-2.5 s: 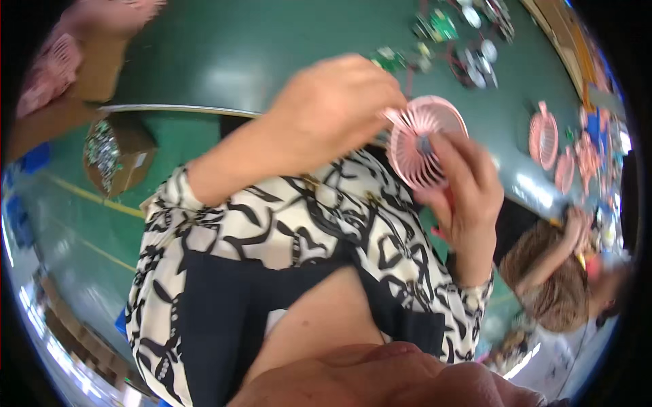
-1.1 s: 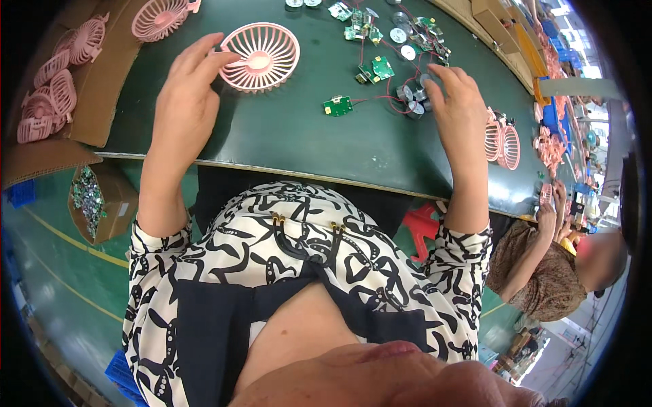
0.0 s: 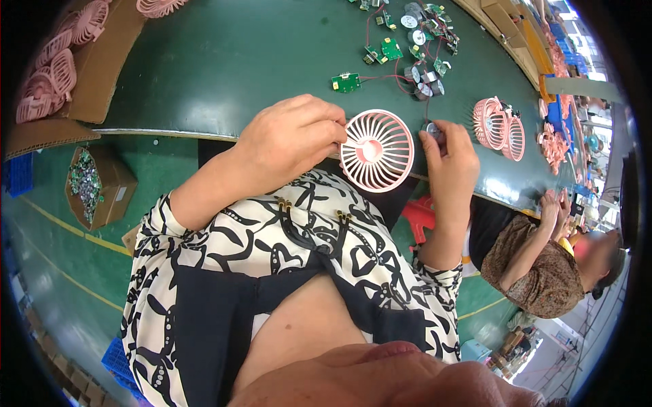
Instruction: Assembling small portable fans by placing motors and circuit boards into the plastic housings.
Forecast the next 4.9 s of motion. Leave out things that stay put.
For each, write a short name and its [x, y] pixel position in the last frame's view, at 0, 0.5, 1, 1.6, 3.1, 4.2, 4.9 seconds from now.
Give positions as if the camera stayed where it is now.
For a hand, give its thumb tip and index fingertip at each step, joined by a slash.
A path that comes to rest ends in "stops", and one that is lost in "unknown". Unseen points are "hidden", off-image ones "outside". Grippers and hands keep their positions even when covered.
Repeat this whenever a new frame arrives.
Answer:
pink fan housing: [377, 151] [351, 135] [359, 134] [380, 128] [514, 125] hidden [520, 132]
pink fan housing: [161, 5] [161, 5] [161, 5] [161, 5] outside outside outside
metal rake with pink handle: hidden hidden hidden hidden outside outside [502, 101]
motor with wired circuit board: [434, 130] [379, 147] [379, 141] [383, 134] [507, 89] hidden hidden
left hand: [327, 149]/[337, 136] [329, 143]/[339, 129] [345, 136]/[354, 124] [335, 124]/[347, 112] [179, 6]/outside outside outside
right hand: [423, 136]/[434, 126] [386, 165]/[386, 140] [392, 157]/[385, 130] [376, 178]/[371, 141] [492, 126]/[501, 111] outside [499, 161]/[502, 136]

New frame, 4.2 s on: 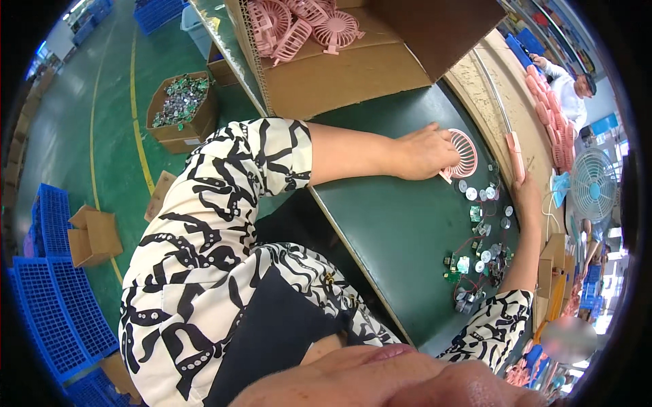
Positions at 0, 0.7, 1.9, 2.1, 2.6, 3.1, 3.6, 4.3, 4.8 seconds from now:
pink fan housing: [458, 154] [458, 151] [456, 149] [459, 157] [460, 236] [460, 234] [449, 263] [448, 314] [442, 315]
metal rake with pink handle: [513, 151] [500, 331] [430, 238] [442, 268] [481, 350] [446, 218] [478, 321] [493, 336] [532, 209]
pink fan housing: hidden hidden hidden hidden [404, 105] [504, 196] stops
left hand: [441, 166]/[445, 167] [442, 160]/[445, 161] [439, 156]/[443, 157] [438, 170]/[444, 168] [426, 246]/[437, 242] [439, 249]/[442, 246] [418, 272]/[424, 268] [407, 307]/[417, 308] [410, 310]/[417, 310]
right hand: [516, 179]/[522, 173] [467, 368]/[482, 353] [425, 295]/[443, 271] [433, 325]/[449, 301] [466, 370]/[484, 348] [452, 281]/[465, 252] [464, 371]/[479, 350] [462, 374]/[476, 361] [525, 245]/[524, 243]

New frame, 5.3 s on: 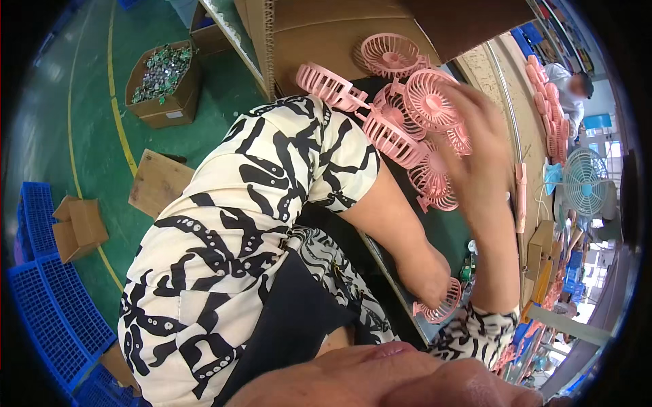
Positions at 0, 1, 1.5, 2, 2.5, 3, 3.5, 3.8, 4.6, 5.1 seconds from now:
pink fan housing: [441, 299] [463, 285] [430, 302] [447, 274] [458, 257] [463, 240] [454, 245] [459, 250] [432, 303] [418, 308]
pink fan housing: [433, 99] [487, 158] [478, 158] [478, 158] [478, 158] [478, 158] [478, 158] [478, 158] [478, 158] hidden
motor with wired circuit board: hidden hidden hidden [438, 321] [438, 321] [433, 317] [480, 327] [504, 334] [485, 333] [463, 262]
tangle of motors and circuit boards: [508, 259] [508, 259] [508, 259] [514, 256] [493, 260] [491, 279] stops
left hand: [417, 300]/[421, 297] [435, 284]/[441, 282] [398, 295]/[406, 297] [416, 276]/[425, 278] [431, 260]/[442, 263] [438, 243]/[448, 247] [423, 263]/[438, 254] [422, 259]/[440, 258] [400, 289]/[413, 294] [378, 296]/[397, 294]
right hand: [440, 133]/[448, 92] [504, 197]/[518, 173] [455, 311]/[465, 305] [471, 214]/[483, 198] [487, 243]/[496, 233] [413, 319]/[434, 310] [480, 328]/[480, 315] [504, 346]/[507, 326] [490, 336]/[489, 319] [466, 248]/[463, 237]

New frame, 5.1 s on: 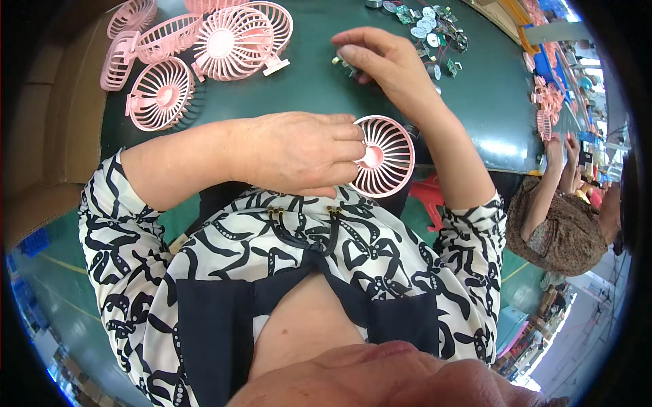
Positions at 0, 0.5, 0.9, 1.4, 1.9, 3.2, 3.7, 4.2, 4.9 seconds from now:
pink fan housing: [379, 156] [384, 154] [361, 144] [361, 139] [371, 131] [397, 121] [489, 106] stops
pink fan housing: [233, 43] [233, 43] [233, 43] [233, 43] hidden hidden [269, 19] outside [354, 53]
motor with wired circuit board: [346, 65] [420, 128] [403, 121] [406, 121] [368, 131] [396, 121] hidden hidden hidden
motor with wired circuit board: [428, 90] [428, 90] [428, 90] [428, 90] [428, 90] [428, 90] [428, 90] [434, 103] [424, 113]
left hand: [321, 193]/[336, 171] [330, 159]/[337, 147] [300, 149]/[320, 137] [312, 142]/[326, 132] [329, 131]/[338, 121] [308, 67]/[312, 24] [282, 34]/[290, 10] outside [312, 84]/[320, 66]
right hand: [343, 47]/[334, 42] [425, 136]/[427, 116] [405, 133]/[408, 117] [407, 130]/[412, 109] [381, 146]/[377, 124] [382, 157]/[395, 127] [473, 119]/[486, 102] [428, 105]/[436, 97] [415, 114]/[425, 102]

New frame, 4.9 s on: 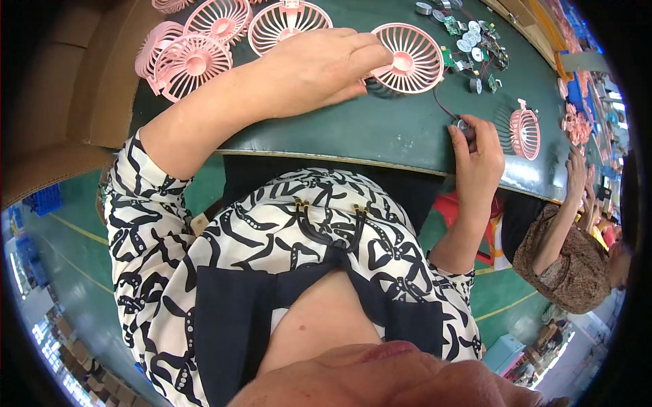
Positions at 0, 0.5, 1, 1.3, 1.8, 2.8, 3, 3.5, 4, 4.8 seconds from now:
pink fan housing: [405, 58] [416, 117] [415, 121] [414, 121] [412, 124] [523, 139] [532, 139] stops
pink fan housing: [290, 22] [290, 22] [290, 22] [290, 22] [290, 22] [367, 50] [373, 58] [357, 51] [369, 56] [393, 114]
motor with wired circuit board: [464, 128] [450, 103] [413, 119] [410, 123] [406, 126] hidden hidden hidden hidden hidden
motor with wired circuit board: hidden hidden hidden hidden hidden hidden hidden [467, 28] [447, 112] [406, 117]
left hand: [357, 83]/[368, 67] [366, 119]/[382, 112] [365, 125]/[381, 115] [364, 127]/[381, 117] [364, 128]/[378, 118] [351, 97]/[389, 84] [353, 113]/[401, 91] [354, 98]/[378, 72] [340, 71]/[349, 44] [355, 114]/[367, 105]
right hand: [453, 128]/[464, 117] [445, 114]/[454, 95] [410, 130]/[417, 115] [410, 132]/[420, 121] [413, 132]/[415, 122] [512, 142]/[525, 127] [497, 89]/[497, 68] [458, 45]/[464, 35] [440, 111]/[447, 103] [408, 129]/[404, 105]

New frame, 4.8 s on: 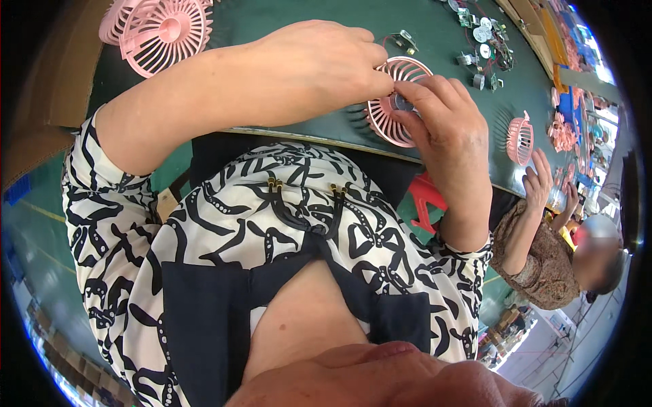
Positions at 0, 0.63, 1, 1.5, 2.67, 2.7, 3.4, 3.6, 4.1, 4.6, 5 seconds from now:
pink fan housing: [401, 102] [398, 103] [401, 100] [483, 113] [529, 131] stops
pink fan housing: hidden hidden hidden outside [393, 53] [389, 50] [387, 51] [389, 49] [400, 74] [396, 122] [405, 133]
motor with wired circuit board: hidden hidden hidden hidden [538, 56] [517, 45] [573, 48] [576, 48] hidden [570, 43] [456, 107]
tangle of motors and circuit boards: [483, 43] [483, 43] [483, 43] [483, 43] [486, 40] [477, 38] [492, 33] stops
left hand: [345, 91]/[360, 82] [345, 92]/[362, 82] [346, 92]/[359, 81] outside [348, 90]/[363, 83] [346, 88]/[361, 81] [337, 102]/[365, 76] [335, 96]/[357, 76] [338, 62]/[358, 49] [338, 107]/[352, 99] [345, 113]/[360, 105]
right hand: [402, 114]/[402, 88] [397, 116]/[392, 89] [382, 143]/[389, 101] [457, 132]/[474, 116] [541, 58]/[532, 48] [528, 51]/[519, 42] [582, 57]/[574, 48] [586, 58]/[578, 48] unknown

